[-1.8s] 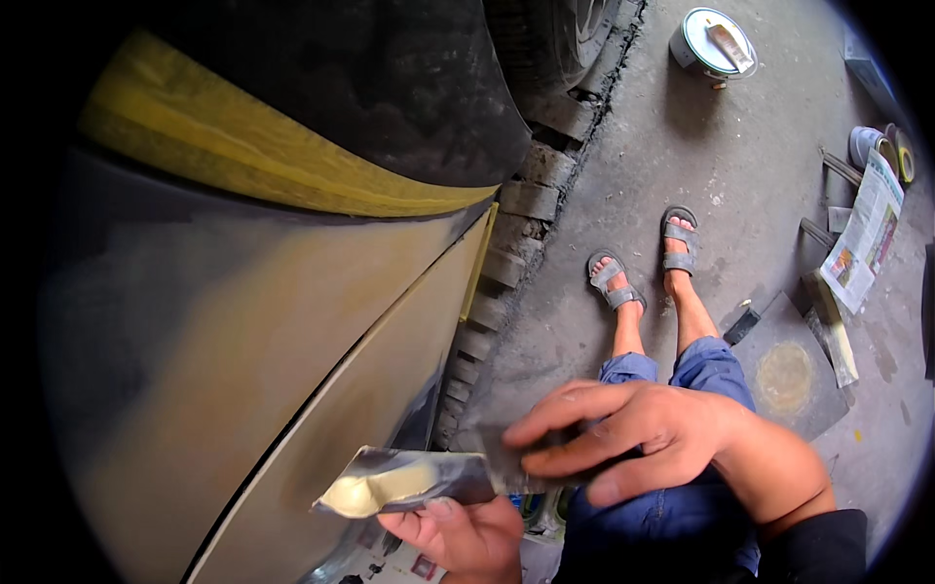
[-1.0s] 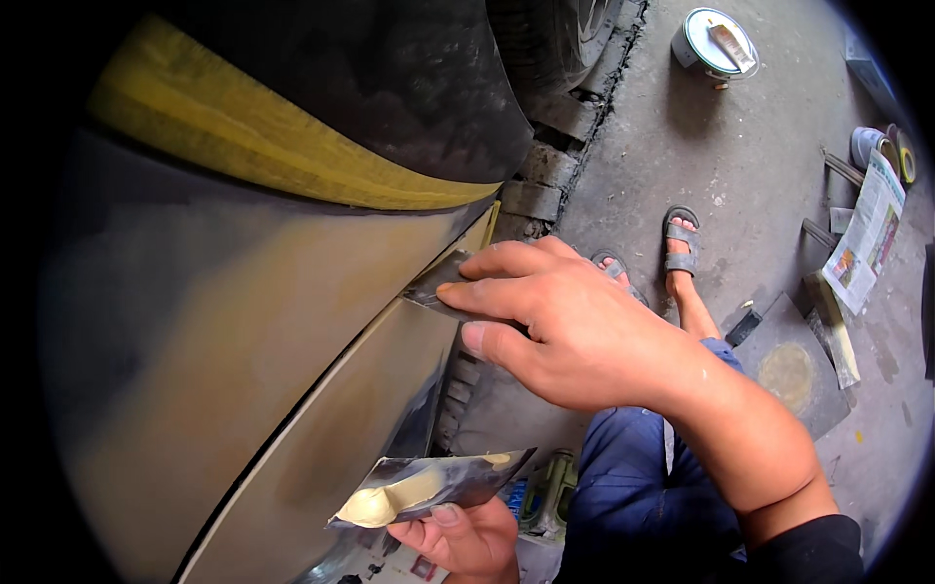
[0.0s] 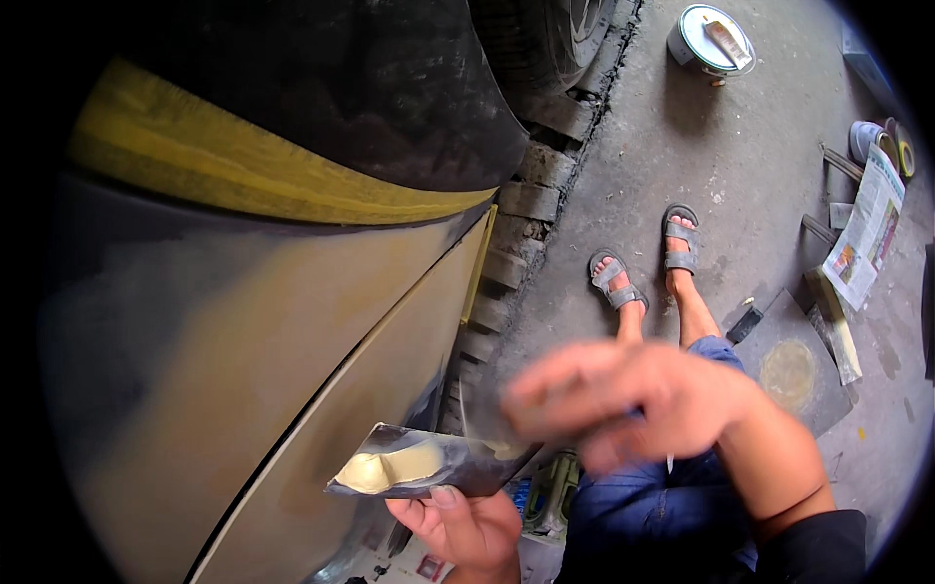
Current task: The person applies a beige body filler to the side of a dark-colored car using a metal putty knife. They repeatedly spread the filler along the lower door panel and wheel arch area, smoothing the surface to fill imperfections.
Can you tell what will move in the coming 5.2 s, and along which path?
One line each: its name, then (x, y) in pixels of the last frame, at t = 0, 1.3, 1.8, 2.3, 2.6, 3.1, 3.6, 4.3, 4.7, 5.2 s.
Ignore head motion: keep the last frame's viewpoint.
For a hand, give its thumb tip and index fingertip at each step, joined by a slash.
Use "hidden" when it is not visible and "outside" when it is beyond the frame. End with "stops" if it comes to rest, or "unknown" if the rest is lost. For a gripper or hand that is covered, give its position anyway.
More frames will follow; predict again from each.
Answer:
small metal putty knife: (497, 409) (496, 273) (537, 300) (444, 330) (431, 326) (464, 281) (509, 250) (554, 301) (485, 246) (448, 271)
wide metal blade with beige filler: (430, 463) (434, 471) (437, 475) (449, 480) (455, 477) (459, 477) (451, 464) (449, 490) (464, 487) (461, 487)
left hand: (440, 499)/(391, 449) (441, 498)/(386, 452) (448, 508)/(395, 462) (463, 508)/(409, 464) (459, 503)/(410, 465) (463, 501)/(407, 460) (462, 492)/(407, 445) (459, 509)/(393, 471) (468, 504)/(406, 469) (463, 508)/(406, 471)
right hand: (586, 464)/(525, 431) (530, 324)/(504, 276) (585, 345)/(550, 298) (518, 319)/(466, 317) (498, 317)/(450, 311) (528, 278)/(478, 266) (570, 263)/(523, 244) (590, 347)/(562, 299) (529, 258)/(500, 240) (496, 280)/(478, 270)

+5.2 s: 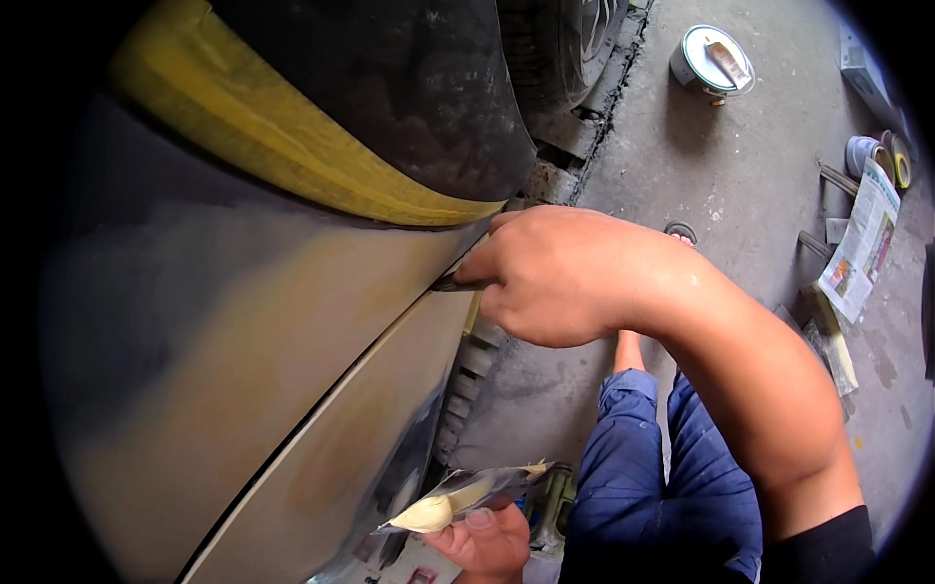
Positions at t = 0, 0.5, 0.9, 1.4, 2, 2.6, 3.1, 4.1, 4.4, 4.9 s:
small metal putty knife: (459, 282) (515, 415) (539, 302) (504, 270) (472, 275) (501, 471) (565, 474) (337, 525) (293, 546) (256, 550)
wide metal blade with beige filler: (465, 495) (448, 488) (449, 493) (456, 494) (455, 499) (441, 503) (411, 552) (492, 526) stops
left hand: (467, 516)/(410, 478) (457, 517)/(396, 466) (455, 523)/(402, 479) (465, 519)/(410, 477) (461, 523)/(410, 483) (451, 532)/(397, 486) outside/(375, 548) (486, 553)/(472, 528) (490, 545)/(476, 522) (495, 543)/(481, 517)
right hand: (507, 291)/(487, 282) (592, 433)/(526, 391) (561, 349)/(540, 296) (525, 302)/(509, 264) (503, 302)/(490, 269) (577, 514)/(501, 451) (599, 533)/(578, 502) outside/(362, 502) outside/(313, 520) outside/(277, 534)

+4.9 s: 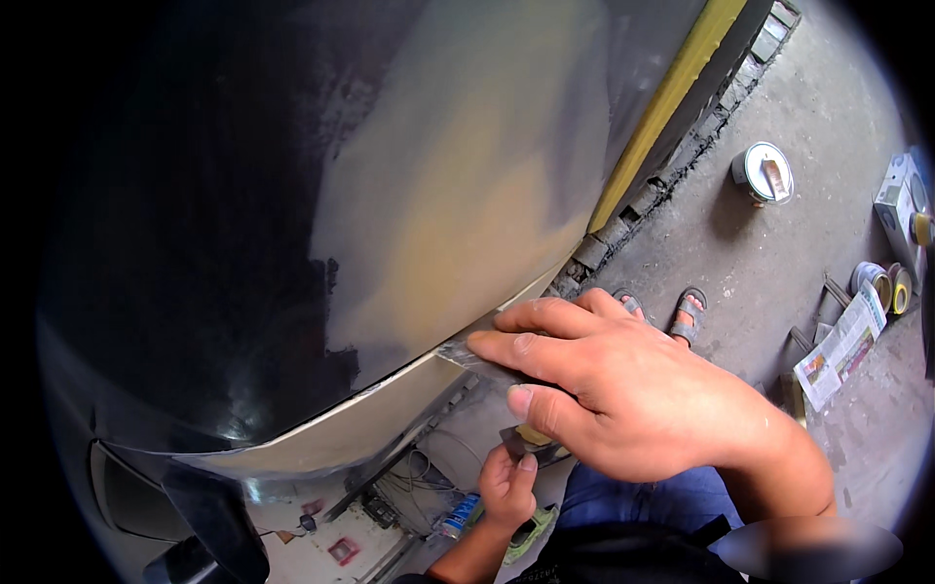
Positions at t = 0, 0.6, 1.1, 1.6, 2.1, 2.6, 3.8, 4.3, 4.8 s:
small metal putty knife: (482, 353) (479, 356) (496, 352) (511, 348) (510, 337) (524, 330) (525, 333) (533, 324) (541, 307)

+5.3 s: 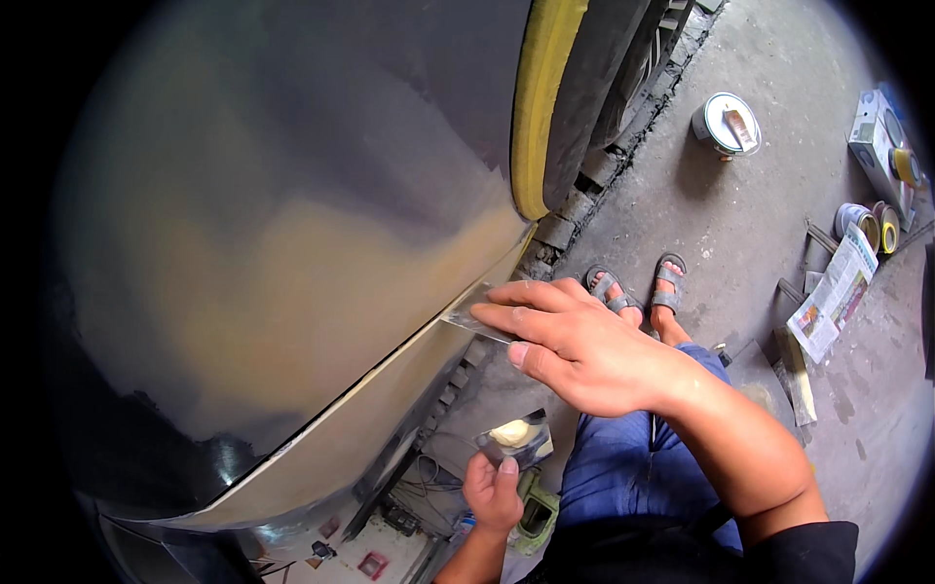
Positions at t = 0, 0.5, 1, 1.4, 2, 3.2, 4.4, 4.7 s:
small metal putty knife: (478, 314) (475, 311) (541, 392) (524, 318) (479, 304) (499, 309) (455, 348) (470, 325)
wide metal blade with beige filler: (516, 439) (517, 439) (480, 443) (463, 467) (476, 470) (434, 484) (405, 478) (403, 482)
left hand: (510, 466)/(501, 440) (511, 464)/(503, 439) (483, 470)/(451, 434) (467, 490)/(423, 452) (482, 494)/(440, 456) (440, 504)/(384, 464) (419, 497)/(364, 458) (404, 498)/(370, 468)
right hand: (525, 352)/(487, 310) (525, 343)/(491, 304) (593, 444)/(544, 398) (563, 359)/(541, 324) (514, 329)/(499, 305) (525, 349)/(503, 301) (466, 401)/(456, 344) (478, 375)/(470, 323)

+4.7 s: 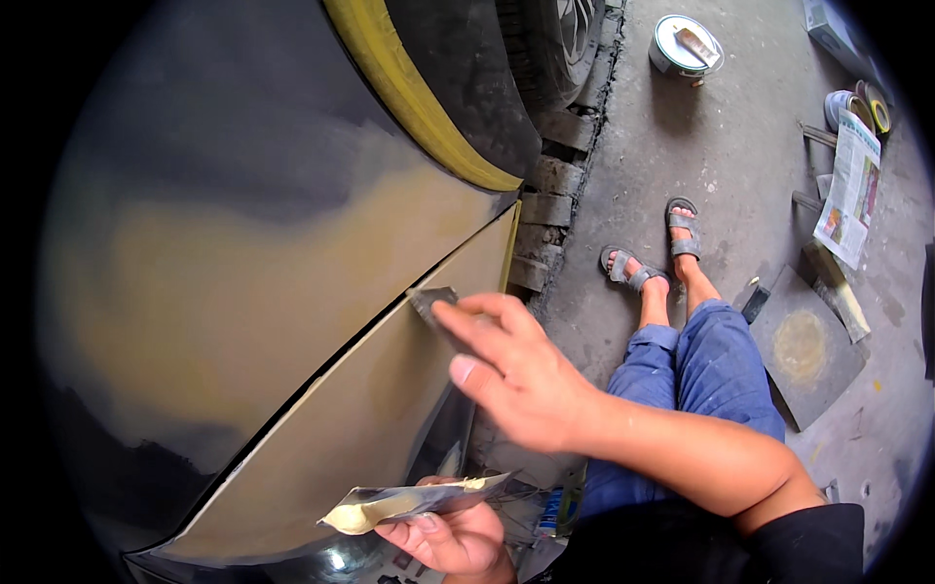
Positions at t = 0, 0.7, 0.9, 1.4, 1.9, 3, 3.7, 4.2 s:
small metal putty knife: (443, 317) (536, 357) (528, 385) (493, 288) (463, 284) (500, 301) (448, 315) (450, 311)
wide metal blade with beige filler: (413, 502) (408, 456) (414, 452) (425, 497) (427, 492) stops
left hand: (418, 520)/(376, 493) (430, 496)/(378, 458) (443, 492)/(390, 455) (445, 515)/(385, 497) (444, 505)/(384, 482) (435, 504)/(369, 468) (441, 512)/(378, 479) (440, 509)/(378, 479)
right hand: (463, 370)/(445, 316) (575, 414)/(546, 368) (564, 441)/(528, 406) (535, 336)/(498, 290) (510, 326)/(470, 288) (537, 345)/(504, 296) (499, 356)/(462, 308) (480, 360)/(458, 305)

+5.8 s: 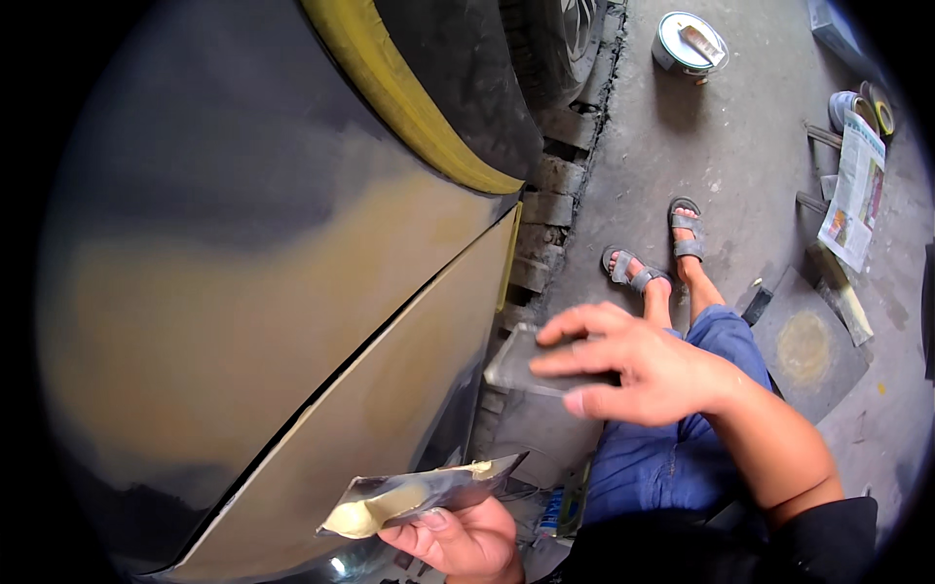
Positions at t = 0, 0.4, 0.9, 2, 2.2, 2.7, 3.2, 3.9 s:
small metal putty knife: (536, 364) (479, 280) (436, 312) (510, 463) (440, 366) (360, 390) (305, 437) (554, 553)
wide metal blade with beige filler: (419, 493) (444, 505) (442, 512) (395, 577) (398, 580) outside outside outside
left hand: (433, 519)/(376, 481) (453, 528)/(388, 492) (457, 538)/(388, 503) outside/(339, 558) outside/(350, 563) outside/(372, 570) outside/(357, 583) outside/(350, 571)
right hand: (578, 408)/(539, 367) (523, 305)/(493, 277) (487, 342)/(460, 302) (591, 513)/(531, 476) (523, 428)/(480, 364) (403, 435)/(402, 367) (336, 497)/(350, 422) outside/(556, 580)

